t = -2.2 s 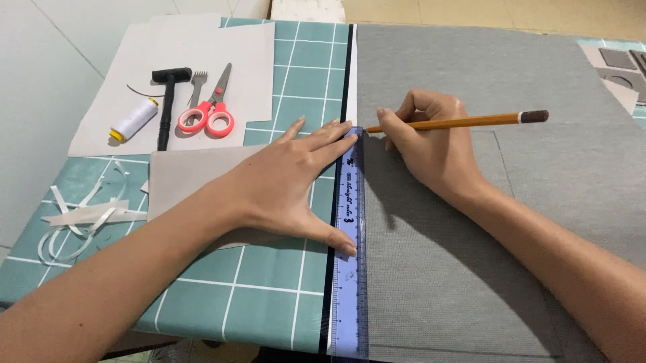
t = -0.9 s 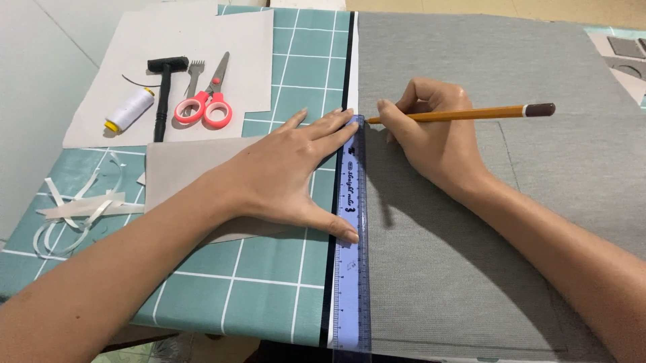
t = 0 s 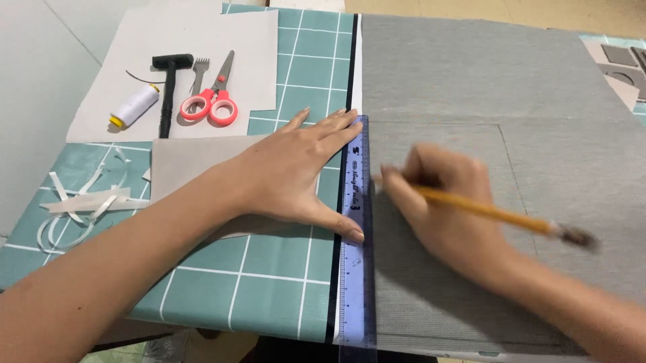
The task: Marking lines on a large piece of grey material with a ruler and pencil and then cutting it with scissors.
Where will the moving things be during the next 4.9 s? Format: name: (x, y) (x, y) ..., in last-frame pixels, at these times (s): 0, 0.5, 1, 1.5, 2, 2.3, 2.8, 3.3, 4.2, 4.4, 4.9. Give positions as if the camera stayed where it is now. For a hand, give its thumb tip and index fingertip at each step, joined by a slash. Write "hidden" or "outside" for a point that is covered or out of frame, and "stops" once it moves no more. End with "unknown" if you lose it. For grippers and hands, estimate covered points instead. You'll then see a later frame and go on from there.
blue transparent ruler: (356, 237) (356, 237) (356, 237) (356, 237) (356, 237) (356, 237) (356, 237) (352, 230) (357, 214) (352, 210) (337, 180)
orange pencil: (485, 211) (530, 316) (508, 278) (470, 106) (462, 90) (461, 91) (451, 109) outside (624, 153) outside outside
large grey sheet of material: (508, 161) (508, 161) (508, 161) (508, 161) (508, 161) (508, 161) (508, 161) (508, 161) (495, 162) (491, 160) (540, 189)
left hand: (357, 243)/(363, 122) (358, 241)/(362, 120) (357, 240)/(362, 120) (357, 240)/(364, 123) (358, 239)/(363, 120) (357, 239)/(362, 120) (357, 240)/(360, 120) (361, 219)/(354, 125) (379, 148)/(337, 76) (383, 153)/(349, 81) (390, 101)/(370, 117)
right hand: (385, 173)/(414, 201) (396, 288)/(455, 319) (393, 288)/(450, 302) (393, 122)/(407, 147) (394, 87)/(403, 116) (394, 90)/(406, 117) (387, 103)/(417, 119) (640, 69)/(595, 117) (630, 130)/outside (630, 126)/outside outside

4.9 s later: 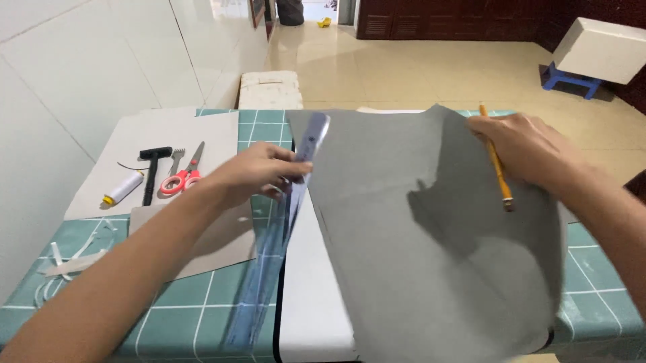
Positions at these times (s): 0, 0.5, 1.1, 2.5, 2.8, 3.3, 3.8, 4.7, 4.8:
blue transparent ruler: (280, 224) (341, 252) (364, 248) (358, 251) stops
orange pencil: (496, 161) (454, 142) (487, 165) (475, 160) (472, 162) (469, 165) (455, 189) (451, 249) (452, 250)
left hand: (313, 167)/(302, 179) (369, 214)/(376, 195) (368, 248)/(405, 197) stops
right hand: (492, 138)/(494, 148) (434, 122)/(433, 126) (414, 157)/(427, 183) (418, 177)/(438, 187) (416, 173)/(439, 186) (415, 172)/(437, 187) (409, 180)/(428, 199) (359, 248)/(394, 258) (357, 250)/(392, 262)

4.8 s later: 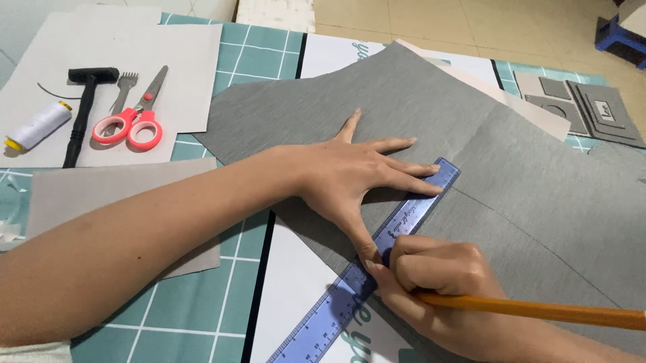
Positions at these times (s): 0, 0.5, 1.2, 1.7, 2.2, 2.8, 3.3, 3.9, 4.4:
blue transparent ruler: (368, 264) (368, 264) (368, 264) (368, 264) (361, 267) (261, 153) (212, 160) stops
orange pencil: (525, 310) (527, 315) (568, 165) (594, 156) (582, 157) (629, 169) (295, 213) (99, 78) hidden
large grey sheet of material: (479, 227) (479, 227) (479, 227) (479, 227) (479, 227) (479, 227) (479, 227) (479, 227) (478, 208)
left hand: (378, 263)/(442, 190) (380, 262)/(441, 190) (378, 272)/(440, 190) (378, 271)/(444, 188) (377, 266)/(442, 185) (274, 133)/(288, 68) (237, 74)/(327, 126) (105, 87)/(133, 74) (170, 94)/(150, 64)
right hand: (370, 270)/(419, 298) (370, 275)/(419, 302) (459, 160)/(495, 196) (479, 147)/(492, 183) (472, 152)/(482, 190) (574, 116)/(568, 111) (354, 227)/(370, 216) (456, 147)/(482, 111) (521, 132)/(548, 126)

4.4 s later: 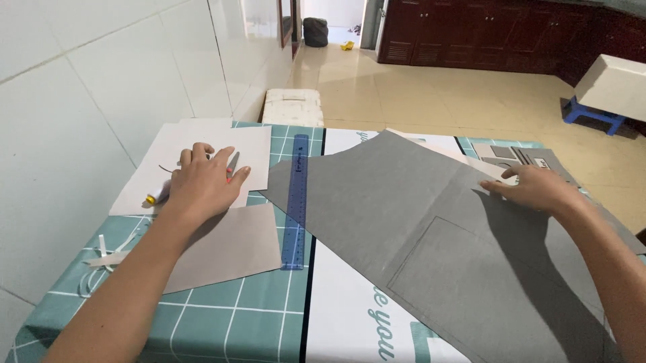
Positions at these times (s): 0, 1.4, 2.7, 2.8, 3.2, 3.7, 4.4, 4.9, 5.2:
large grey sheet of material: (462, 240) (381, 231) hidden hidden hidden (493, 122) (379, 199) (374, 222) (377, 224)
orange-handled scissors: hidden (525, 232) (525, 232) (525, 232) (525, 232) (525, 232) (525, 232) (504, 228) (499, 233)
left hand: (245, 168)/(231, 153) (303, 226)/(320, 211) (298, 218)/(299, 193) (295, 217)/(300, 194) (357, 247)/(364, 236) (438, 173)/(464, 214) (305, 170)/(309, 129) (305, 207)/(294, 190) (293, 257)/(287, 229)
right hand: (480, 183)/(503, 179) (364, 95)/(364, 80) unknown

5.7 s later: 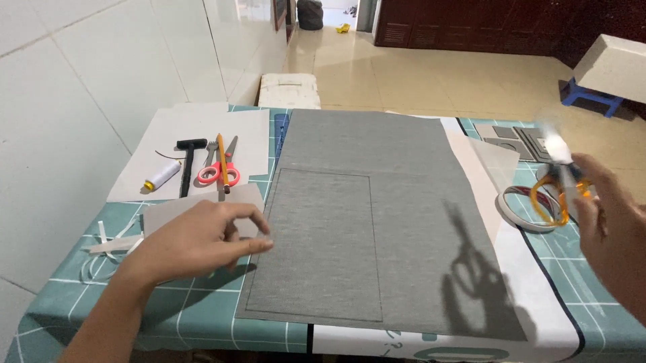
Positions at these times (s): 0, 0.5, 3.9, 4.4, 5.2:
orange-handled scissors: (560, 169) (433, 259) outside outside outside
left hand: (270, 244)/(265, 244) (346, 340)/(347, 296) (370, 320)/(372, 322) stops
right hand: (578, 199)/(575, 156) (451, 291)/(461, 269) outside outside outside

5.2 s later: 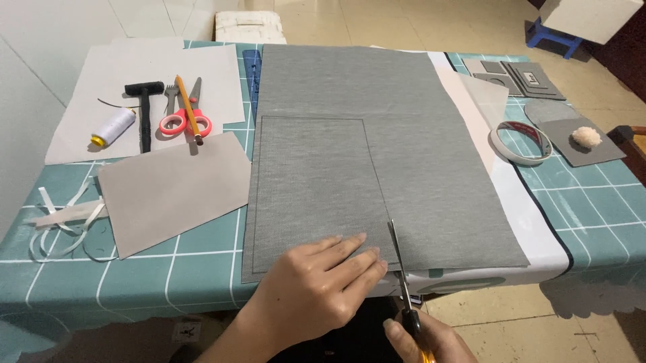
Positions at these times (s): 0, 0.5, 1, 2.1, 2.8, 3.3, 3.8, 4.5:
orange-handled scissors: (408, 308) (405, 286) (405, 286) (410, 279) (409, 264) stops
right hand: (387, 321)/(381, 326) (384, 279)/(399, 322) (379, 286)/(379, 322) (390, 297)/(389, 306) (384, 253)/(374, 287) (384, 254)/(382, 294) (381, 251)/(373, 286) (374, 255)/(388, 304)

